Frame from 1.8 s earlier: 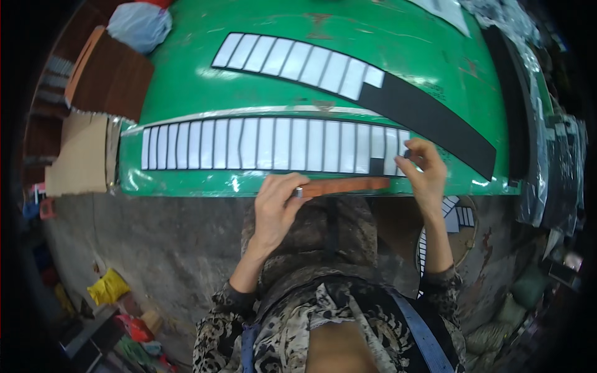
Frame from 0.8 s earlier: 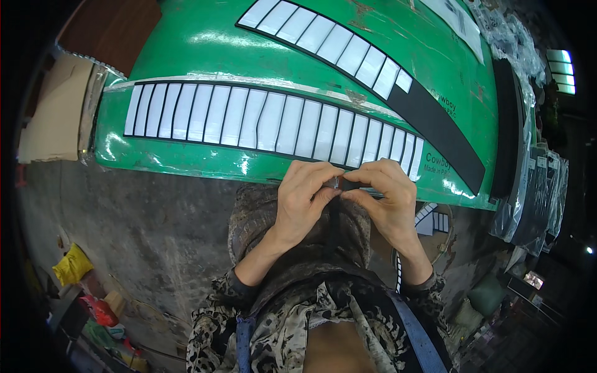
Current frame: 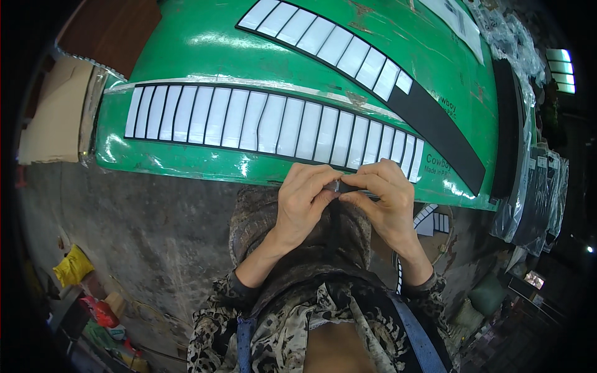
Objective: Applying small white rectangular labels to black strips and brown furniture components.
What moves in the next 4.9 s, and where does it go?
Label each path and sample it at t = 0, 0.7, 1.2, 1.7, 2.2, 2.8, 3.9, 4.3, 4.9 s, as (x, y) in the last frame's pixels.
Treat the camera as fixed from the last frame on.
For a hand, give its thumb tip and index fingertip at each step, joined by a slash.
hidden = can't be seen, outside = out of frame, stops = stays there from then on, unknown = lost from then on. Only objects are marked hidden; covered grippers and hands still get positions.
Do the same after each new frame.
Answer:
small black foam pad: (346, 187) (345, 186) (339, 186) (338, 184) (330, 185) (331, 186) (330, 184) (333, 185) (322, 181)
small black foam pad: hidden hidden hidden hidden hidden hidden (391, 96) (412, 98) (420, 181)
left hand: (331, 192)/(336, 173) (330, 190)/(333, 172) (328, 190)/(330, 174) (327, 188)/(330, 173) (323, 188)/(327, 173) (317, 190)/(329, 179) (344, 215)/(367, 208) (346, 217)/(368, 211) (368, 218)/(381, 202)
right hand: (344, 199)/(348, 177) (349, 204)/(356, 174) (346, 195)/(349, 178) (345, 192)/(352, 174) (336, 201)/(341, 177) (398, 126)/(410, 104) (382, 107)/(393, 89) (397, 98)/(413, 93) (412, 194)/(419, 173)

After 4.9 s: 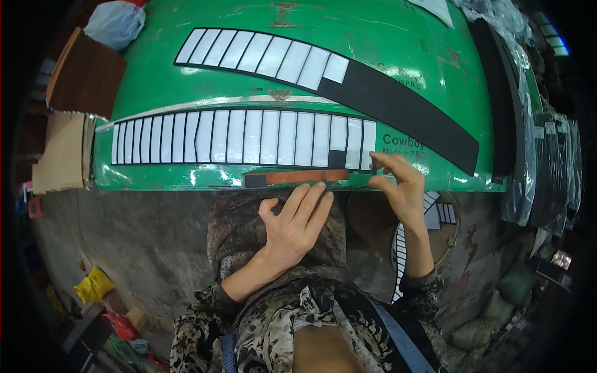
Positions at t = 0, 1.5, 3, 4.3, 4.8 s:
small black foam pad: (256, 181) (261, 193) (256, 185) (250, 182) (252, 187)
small black foam pad: (374, 166) (339, 182) stops
left hand: (315, 213)/(323, 195) (311, 208)/(321, 185) (309, 202)/(319, 180) (306, 195)/(323, 176) (308, 197)/(325, 179)
right hand: (367, 182)/(371, 157) (343, 191)/(340, 171) (339, 189)/(339, 167) (346, 195)/(342, 169) (353, 193)/(347, 169)

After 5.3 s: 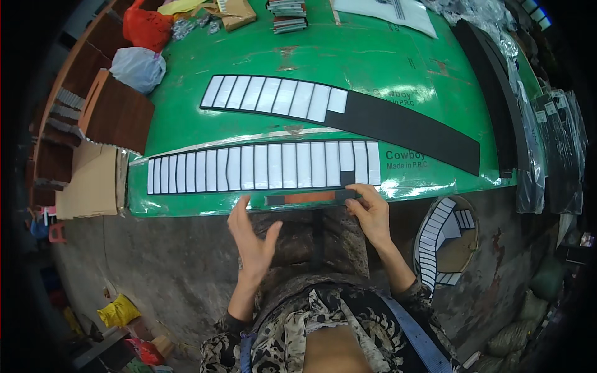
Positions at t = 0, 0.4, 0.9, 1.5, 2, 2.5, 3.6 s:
brown wooden panel: (311, 198) (296, 189) (298, 14) outside outside outside hidden
brown wooden panel: (94, 99) (94, 99) (94, 99) (94, 99) (106, 84) (302, 212) (309, 199)
small black foam pad: (275, 200) (256, 190) hidden hidden hidden hidden hidden
small black foam pad: (345, 195) (309, 155) hidden hidden hidden hidden hidden
left hand: (265, 219)/(257, 204) (273, 208)/(273, 192) (273, 150)/(271, 134) (130, 138)/(125, 130) (113, 102)/(91, 87) (279, 233)/(258, 208) (268, 209)/(265, 192)
right hand: (347, 204)/(348, 185) (333, 173)/(341, 138) (317, 31)/(322, 20) outside (353, 64)/(345, 57) (333, 213)/(334, 198) (354, 188)/(354, 171)

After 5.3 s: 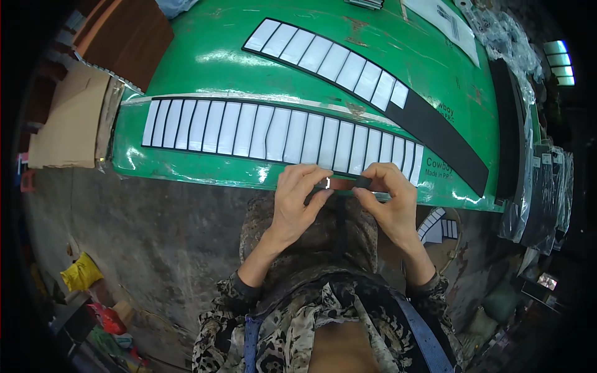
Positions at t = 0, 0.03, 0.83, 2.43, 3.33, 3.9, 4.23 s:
brown wooden panel: (347, 185) (347, 185) (357, 191) (357, 192) (363, 188) stops
small black foam pad: (364, 182) (363, 183) (344, 188) (339, 190) (334, 182) (325, 191) (326, 192)
left hand: (325, 192)/(326, 172) (325, 192)/(326, 171) (329, 195)/(327, 177) (327, 199)/(329, 180) (314, 192)/(332, 181) (316, 197)/(336, 190) (316, 201)/(329, 190)
right hand: (354, 195)/(361, 175) (354, 194)/(361, 174) (343, 199)/(350, 180) (340, 200)/(346, 183) (350, 204)/(347, 185) (393, 125)/(397, 109) (384, 121)/(388, 106)

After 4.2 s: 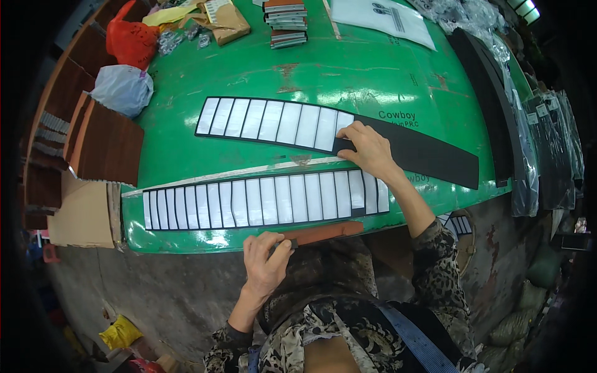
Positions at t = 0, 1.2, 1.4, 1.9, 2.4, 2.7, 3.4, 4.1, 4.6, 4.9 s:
small black foam pad: (291, 243) (284, 236) (284, 235) (288, 241) (290, 243) (287, 239) (279, 229) (281, 240) (284, 237) (287, 238)
small black foam pad: (342, 144) (384, 209) (373, 225) (354, 229) (354, 229) (354, 228) (352, 220) (354, 225) (361, 225) (354, 227)
left hand: (289, 250)/(290, 242) (329, 256)/(332, 243) (335, 248)/(336, 229) stops
right hand: (342, 154)/(342, 138) (379, 220)/(382, 202) (370, 235)/(373, 215) (359, 234)/(358, 221) (359, 234)/(357, 221) (359, 234)/(356, 220) (362, 230)/(365, 209) (355, 234)/(350, 216) (357, 235)/(353, 217) (360, 228)/(364, 206)

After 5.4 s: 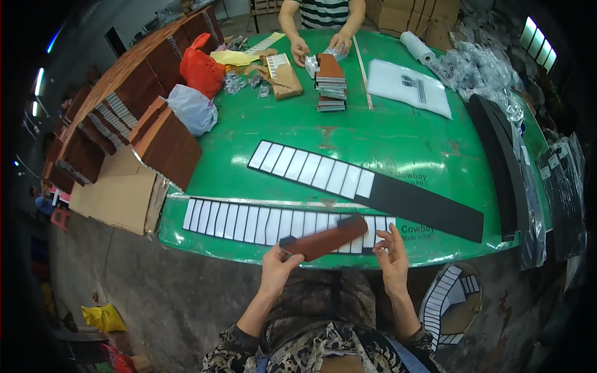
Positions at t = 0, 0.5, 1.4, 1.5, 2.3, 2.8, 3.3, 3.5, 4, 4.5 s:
brown wooden panel: (325, 240) (329, 59) (324, 64) (324, 64) hidden hidden hidden hidden hidden hidden
brown wooden panel: (152, 133) (152, 133) (158, 131) (159, 130) (329, 268) (331, 277) (333, 263) (331, 266) (328, 269) (315, 259)
small black foam pad: (367, 250) (367, 250) (367, 250) (367, 250) (367, 250) (367, 250) (376, 254) (380, 252) (391, 240) (369, 250)
left hand: (303, 256)/(298, 242) (331, 70)/(330, 74) (161, 148)/(145, 135) (163, 146)/(146, 132) (304, 281)/(294, 263) (299, 277)/(299, 264) (303, 264)/(303, 245) (302, 266)/(301, 249) (300, 272)/(298, 260) (289, 268)/(284, 256)
right hand: (377, 249)/(388, 225) (369, 229)/(365, 222) (368, 229)/(364, 227) (365, 231)/(360, 228) (355, 274)/(358, 264) (371, 257)/(371, 245) (370, 260)/(372, 250) (372, 260)/(381, 249) (384, 245)/(393, 242) (366, 256)/(373, 245)

